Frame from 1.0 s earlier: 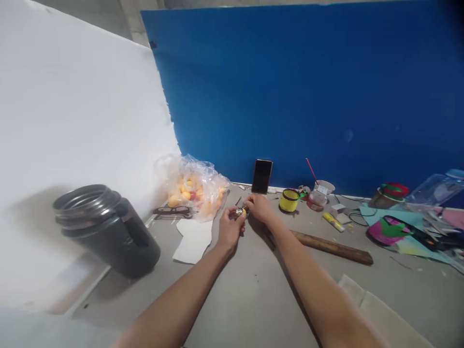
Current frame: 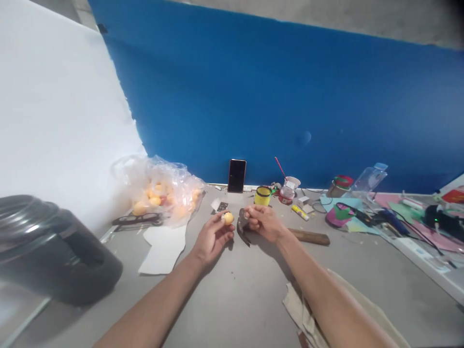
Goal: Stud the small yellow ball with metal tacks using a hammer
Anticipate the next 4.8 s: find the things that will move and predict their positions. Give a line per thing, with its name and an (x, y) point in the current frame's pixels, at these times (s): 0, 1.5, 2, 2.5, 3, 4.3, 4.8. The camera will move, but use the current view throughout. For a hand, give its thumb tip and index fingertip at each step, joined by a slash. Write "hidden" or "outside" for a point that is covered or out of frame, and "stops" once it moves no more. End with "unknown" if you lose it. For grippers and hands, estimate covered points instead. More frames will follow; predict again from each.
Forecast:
small metal tack: (245, 210) (243, 220) (244, 217) (242, 219) (239, 221) stops
left hand: (228, 219)/(228, 213) (239, 226)/(234, 214) (233, 221)/(233, 214) (231, 220)/(232, 213) (236, 222)/(231, 215) (240, 226)/(233, 219) (240, 226)/(233, 221)
right hand: (248, 212)/(246, 214) (246, 217)/(246, 218) (247, 216)/(247, 217) (244, 219)/(244, 221) (240, 222)/(241, 222) (239, 225)/(240, 224) (240, 225)/(240, 226)

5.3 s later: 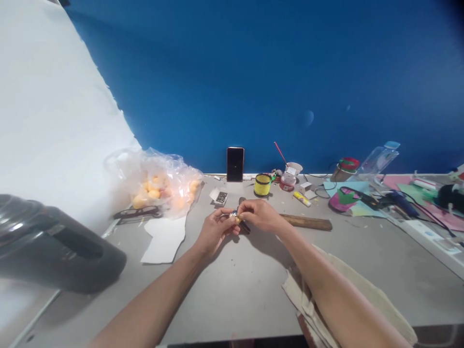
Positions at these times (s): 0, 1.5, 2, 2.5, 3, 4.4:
small yellow ball studded with tacks: (235, 217) (231, 213) (228, 212) (220, 214) (221, 217) (225, 216)
claw hammer with wooden handle: (286, 220) (286, 220) (286, 220) (287, 214) (277, 221) (274, 214)
left hand: (239, 217)/(234, 214) (233, 212)/(232, 203) (231, 212)/(231, 202) (234, 215)/(229, 209) (230, 220)/(228, 213) (229, 220)/(232, 210)
right hand: (242, 216)/(240, 218) (248, 209)/(247, 210) (253, 218)/(252, 214) (248, 203)/(249, 199) (240, 215)/(239, 211) (244, 209)/(243, 205)

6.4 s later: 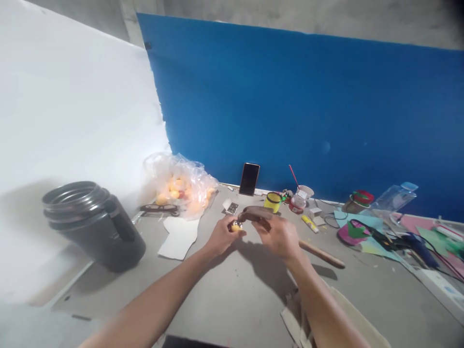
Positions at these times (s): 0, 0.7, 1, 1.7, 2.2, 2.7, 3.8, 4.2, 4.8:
small yellow ball studded with tacks: (236, 226) (238, 229) (236, 229) (236, 224) (233, 217) (237, 225) (239, 226) (239, 226) (237, 221)
left hand: (244, 232)/(242, 223) (245, 233)/(244, 228) (244, 233)/(242, 225) (242, 231)/(244, 221) (237, 224)/(237, 208) (239, 230)/(240, 215) (235, 220)/(239, 216) (241, 236)/(244, 220) (233, 219)/(238, 213)
right hand: (257, 223)/(255, 218) (258, 222)/(257, 219) (257, 224)/(256, 221) (257, 221)/(257, 218) (266, 226)/(261, 217) (261, 231)/(258, 225) (262, 230)/(262, 229) stops

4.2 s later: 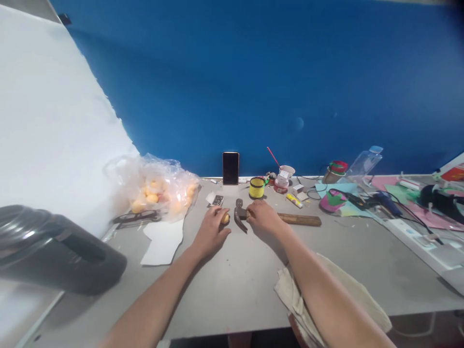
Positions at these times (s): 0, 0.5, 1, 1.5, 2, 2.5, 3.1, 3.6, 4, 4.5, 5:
small metal tack: hidden hidden hidden hidden hidden hidden hidden (227, 189) (241, 200) (234, 204) (232, 207)
left hand: (228, 227)/(230, 211) (218, 212)/(223, 206) (217, 211)/(222, 210) (223, 212)/(225, 218) (223, 211)/(226, 216) (223, 212)/(226, 215) (222, 211)/(227, 215) (220, 208)/(225, 214) (218, 207)/(226, 210) (223, 216)/(224, 208) (222, 211)/(225, 202)
right hand: (250, 217)/(249, 215) (249, 217)/(249, 216) (251, 203)/(246, 202) (220, 199)/(220, 198) (218, 201)/(217, 196) (216, 201)/(214, 198) (215, 197)/(215, 199) (223, 184)/(226, 191) (239, 196)/(242, 202) (235, 205)/(235, 205) (235, 208)/(234, 207)

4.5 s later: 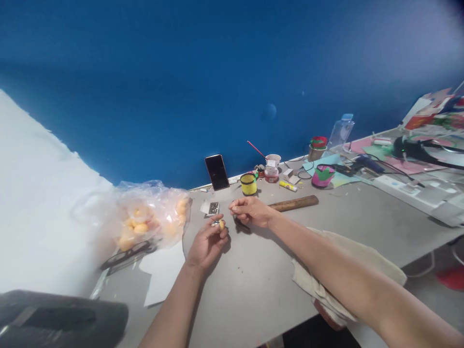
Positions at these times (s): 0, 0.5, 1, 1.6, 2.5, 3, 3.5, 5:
small metal tack: (230, 209) (228, 212) (227, 216) (226, 217) (225, 216) (223, 216) (225, 215) hidden
right hand: (231, 209)/(231, 209) (231, 213)/(231, 212) (227, 218)/(228, 217) (227, 221)/(228, 219) (226, 220)/(227, 219) (224, 218)/(225, 219) (223, 219)/(228, 215) (247, 220)/(241, 211)

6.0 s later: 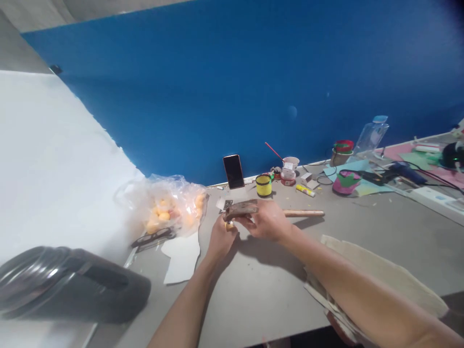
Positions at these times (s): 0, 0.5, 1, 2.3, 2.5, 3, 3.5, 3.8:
small yellow ball studded with tacks: (229, 225) (228, 226) (227, 224) (234, 224) (254, 240) hidden hidden hidden
claw hammer with wooden handle: (278, 213) (283, 212) (278, 210) (293, 176) (306, 160) (303, 164) (293, 185) (292, 187)
cream cloth bag: (368, 282) (368, 282) (368, 282) (368, 282) (368, 282) (376, 300) (360, 292) (362, 286)
left hand: (235, 228)/(235, 220) (236, 226)/(235, 219) (235, 226)/(234, 219) (244, 226)/(240, 222) (269, 243)/(263, 247) (330, 279)/(336, 291) (335, 300)/(339, 281) (350, 316)/(354, 317)
right hand: (238, 219)/(239, 213) (239, 219)/(241, 213) (240, 214)/(239, 207) (237, 176)/(247, 172) (248, 151)/(257, 152) (243, 165)/(252, 158) (251, 179)/(258, 177) (251, 184)/(257, 181)

